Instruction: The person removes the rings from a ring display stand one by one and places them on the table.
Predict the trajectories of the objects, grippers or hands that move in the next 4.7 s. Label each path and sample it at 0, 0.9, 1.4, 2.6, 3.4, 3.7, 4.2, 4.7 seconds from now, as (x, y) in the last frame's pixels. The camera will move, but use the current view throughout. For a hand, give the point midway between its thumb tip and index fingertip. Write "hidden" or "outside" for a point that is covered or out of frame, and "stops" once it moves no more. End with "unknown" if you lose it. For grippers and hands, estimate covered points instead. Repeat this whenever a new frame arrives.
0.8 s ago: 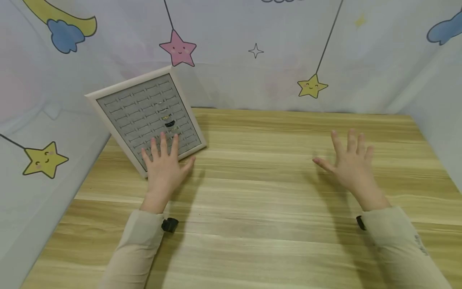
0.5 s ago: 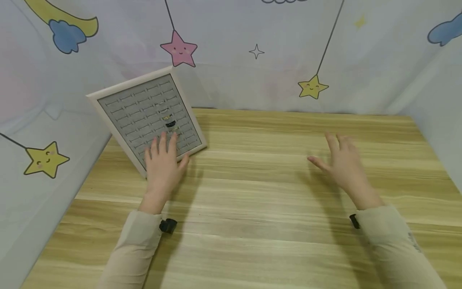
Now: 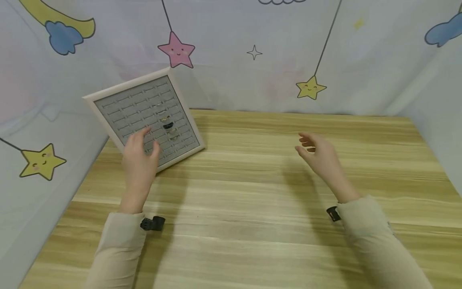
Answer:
white-framed gray ring display stand: (147, 124) (147, 124) (147, 124) (176, 125) (187, 127) stops
thin silver ring: (158, 105) (158, 105) (158, 105) (189, 109) (199, 111) (200, 112) (200, 111) (205, 106)
silver ring: (162, 112) (162, 112) (162, 112) (191, 117) (203, 119) stops
gold ring: (165, 119) (165, 119) (165, 119) (192, 123) (204, 126) stops
thick black ring: (168, 125) (168, 125) (168, 125) (195, 131) (206, 133) stops
thin gold ring: (171, 132) (171, 132) (171, 132) (197, 137) (207, 139) stops
left hand: (151, 135) (118, 140) (120, 141) (144, 138) (155, 139) stops
right hand: (293, 141) (245, 124) (220, 117) (194, 115) (199, 113) (197, 113) (197, 113) (203, 108)

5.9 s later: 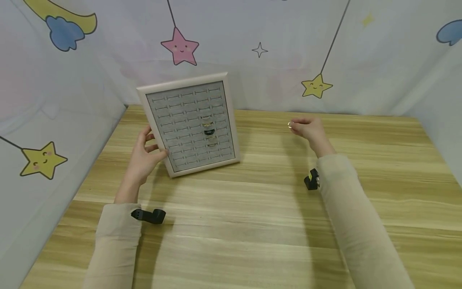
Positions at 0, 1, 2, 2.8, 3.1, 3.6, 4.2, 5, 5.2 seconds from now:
thin silver ring: (290, 124) (293, 144) hidden (293, 145) stops
silver ring: (206, 118) (206, 118) (206, 118) (206, 118) (204, 119) (205, 119) (205, 120) (246, 105) (263, 107)
right hand: (286, 123) (287, 143) (230, 109) (203, 119) (203, 120) (203, 121) (204, 120) (243, 105) (259, 108)

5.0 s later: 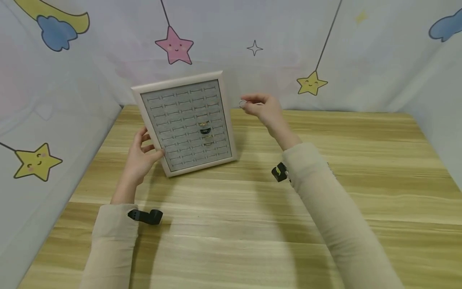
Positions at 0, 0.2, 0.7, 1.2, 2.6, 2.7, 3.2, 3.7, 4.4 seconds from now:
silver ring: (242, 104) (259, 105) (287, 124) (297, 138) (300, 143) stops
right hand: (239, 104) (255, 106) (282, 122) (289, 136) (275, 114) (267, 110) (220, 113) (203, 123) (199, 126)

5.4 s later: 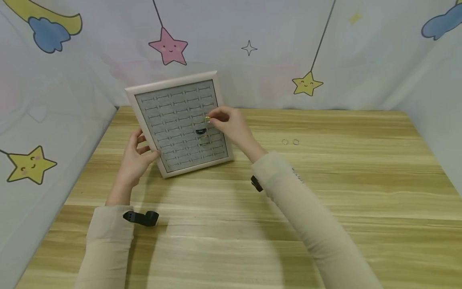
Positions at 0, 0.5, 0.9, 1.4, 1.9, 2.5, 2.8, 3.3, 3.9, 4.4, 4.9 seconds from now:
gold ring: (208, 120) (246, 107) (288, 110) (308, 135) (305, 142) stops
right hand: (206, 119) (244, 108) (283, 109) (302, 131) (301, 140) (305, 131) (298, 114) (250, 102) (204, 124) (200, 132) (198, 133)

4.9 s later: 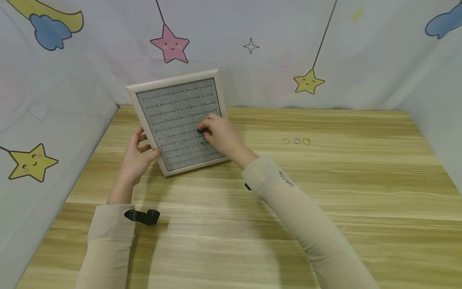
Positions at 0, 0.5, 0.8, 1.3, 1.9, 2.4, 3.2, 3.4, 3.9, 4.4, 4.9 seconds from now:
thick black ring: (202, 130) (202, 130) (202, 130) (203, 130) (224, 113) (275, 106) (316, 139) stops
right hand: (199, 132) (200, 132) (201, 132) (203, 132) (223, 114) (271, 107) (312, 137) (313, 138) (316, 134) (296, 105) (231, 113)

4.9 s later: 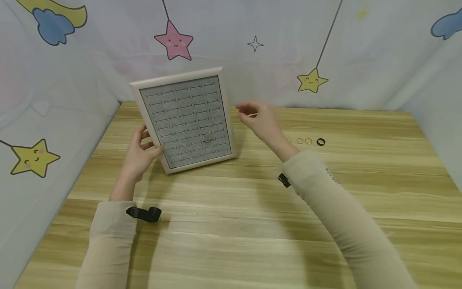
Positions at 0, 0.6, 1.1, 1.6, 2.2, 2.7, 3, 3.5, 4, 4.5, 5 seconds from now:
thin gold ring: (207, 134) (207, 134) (206, 134) (207, 135) (218, 129) (253, 122) (278, 118) (317, 128) (331, 140) (332, 143) hidden
right hand: (234, 112) (205, 135) (204, 136) (206, 136) (215, 128) (248, 118) (272, 116) (310, 123) (324, 137) (325, 140) (316, 121)

